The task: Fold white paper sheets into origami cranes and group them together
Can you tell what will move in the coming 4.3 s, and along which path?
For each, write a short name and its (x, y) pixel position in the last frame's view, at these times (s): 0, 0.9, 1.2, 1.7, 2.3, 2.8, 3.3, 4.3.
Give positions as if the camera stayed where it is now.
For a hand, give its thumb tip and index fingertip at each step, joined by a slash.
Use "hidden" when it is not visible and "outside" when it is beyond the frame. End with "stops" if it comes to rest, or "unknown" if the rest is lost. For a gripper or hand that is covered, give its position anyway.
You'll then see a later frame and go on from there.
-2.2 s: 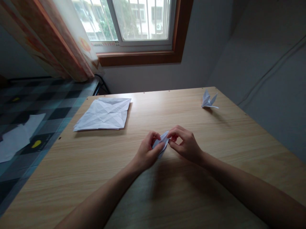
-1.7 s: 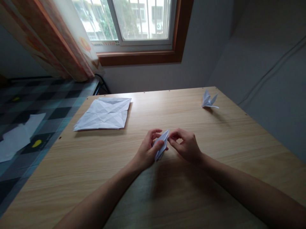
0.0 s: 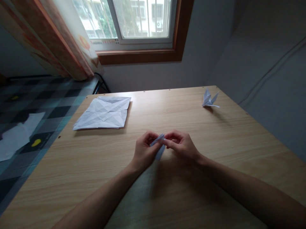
white origami crane: (160, 145) (168, 137) (164, 138) (164, 142) (165, 134) (167, 126) (167, 126) (197, 101)
left hand: (166, 140)/(159, 142) (164, 141)/(157, 139) (173, 152)/(164, 147) (166, 146)/(163, 152) (154, 135)/(154, 143) (150, 130)/(149, 135) (148, 128)/(147, 134) (143, 126)/(142, 129)
right hand: (163, 142)/(163, 139) (171, 133)/(175, 138) (166, 144)/(167, 142) (165, 152)/(169, 146) (178, 128)/(180, 132) (186, 120)/(189, 123) (186, 119)/(189, 123) (207, 106)/(208, 111)

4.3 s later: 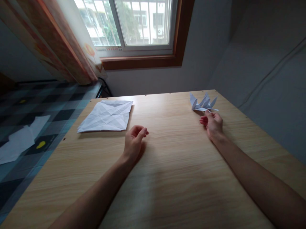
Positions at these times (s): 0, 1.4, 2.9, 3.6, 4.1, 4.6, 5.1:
creased white paper sheet: (108, 116) (145, 128) (165, 132) (169, 138) (165, 142) (165, 138) (156, 134)
left hand: (146, 128)/(144, 132) (165, 152)/(162, 153) (147, 139)/(146, 125) (164, 153)/(170, 145) (162, 153)/(159, 134) (150, 145)/(155, 130) (164, 154)/(162, 149)
right hand: (206, 109)/(208, 114) (179, 138)/(184, 128) (181, 132)/(183, 135) (170, 142)/(170, 122) (172, 150)/(169, 132) (186, 151)/(180, 145) (174, 152)/(172, 156)

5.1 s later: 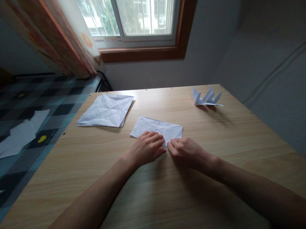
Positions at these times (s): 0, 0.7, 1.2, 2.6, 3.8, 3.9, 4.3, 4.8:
creased white paper sheet: (158, 130) (152, 127) (150, 125) (155, 126) (160, 137) (160, 136) stops
left hand: (165, 149)/(164, 144) (160, 139)/(159, 140) (155, 141)/(165, 133) (150, 124)/(149, 124) (161, 146)/(157, 127) (162, 146)/(159, 127) (163, 149)/(165, 132) (166, 156)/(165, 132)
right hand: (176, 148)/(174, 152) (172, 135)/(169, 128) (169, 137)/(164, 133) (168, 143)/(156, 143) (168, 139)/(164, 133) (167, 139)/(164, 136) (174, 142)/(170, 137) (183, 138)/(182, 141)

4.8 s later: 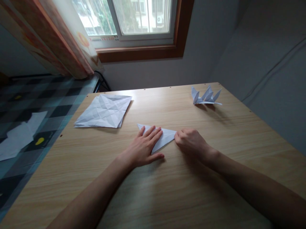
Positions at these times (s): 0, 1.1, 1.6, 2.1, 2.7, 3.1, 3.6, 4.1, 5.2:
creased white paper sheet: (161, 137) (155, 140) (164, 134) (163, 136) (164, 137) (167, 137) (164, 140) (165, 139) (167, 138)
left hand: (164, 157)/(163, 132) (151, 129)/(144, 142) (163, 141)/(152, 125) (170, 153)/(157, 120) (172, 154)/(158, 121) (174, 160)/(164, 125) (153, 135)/(154, 121) (153, 141)/(160, 141) (156, 152)/(154, 149)
right hand: (181, 138)/(180, 141) (179, 138)/(165, 129) (167, 135)/(168, 136) (164, 149)/(160, 131) (168, 144)/(162, 130) (166, 139)/(167, 130) (173, 132)/(167, 129) (175, 145)/(166, 139) (174, 149)/(171, 125)

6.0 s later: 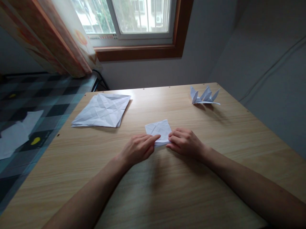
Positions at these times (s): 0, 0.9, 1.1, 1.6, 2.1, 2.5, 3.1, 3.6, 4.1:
creased white paper sheet: (160, 132) (161, 133) (160, 133) (163, 134) (165, 136) (166, 136) (165, 137) stops
left hand: (153, 144)/(161, 138) (153, 134)/(155, 128) (156, 141)/(161, 141) (160, 142)/(157, 137) (163, 147)/(162, 134) (162, 151)/(163, 134) (164, 150)/(164, 134) (165, 152)/(163, 134) (166, 152)/(161, 126)
right hand: (167, 146)/(172, 145) (167, 138)/(168, 137) (167, 138)/(165, 140) (167, 155)/(170, 163) (181, 134)/(173, 124) (178, 135)/(173, 135) (171, 137)/(169, 140) (175, 139)/(170, 141) (169, 148)/(168, 143)

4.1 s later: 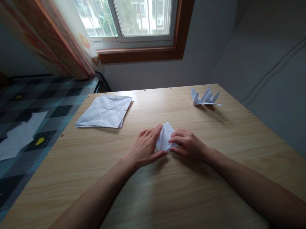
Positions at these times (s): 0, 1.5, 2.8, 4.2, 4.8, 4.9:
left hand: (167, 152)/(162, 126) (157, 140)/(156, 145) (157, 148)/(159, 145) (155, 135)/(156, 127) (156, 131)/(152, 139) (155, 130)/(152, 140)
right hand: (170, 149)/(170, 144) (171, 141)/(174, 145) (182, 145)/(173, 147) (175, 151)/(169, 153) (174, 156)/(167, 155) (174, 157)/(166, 155)

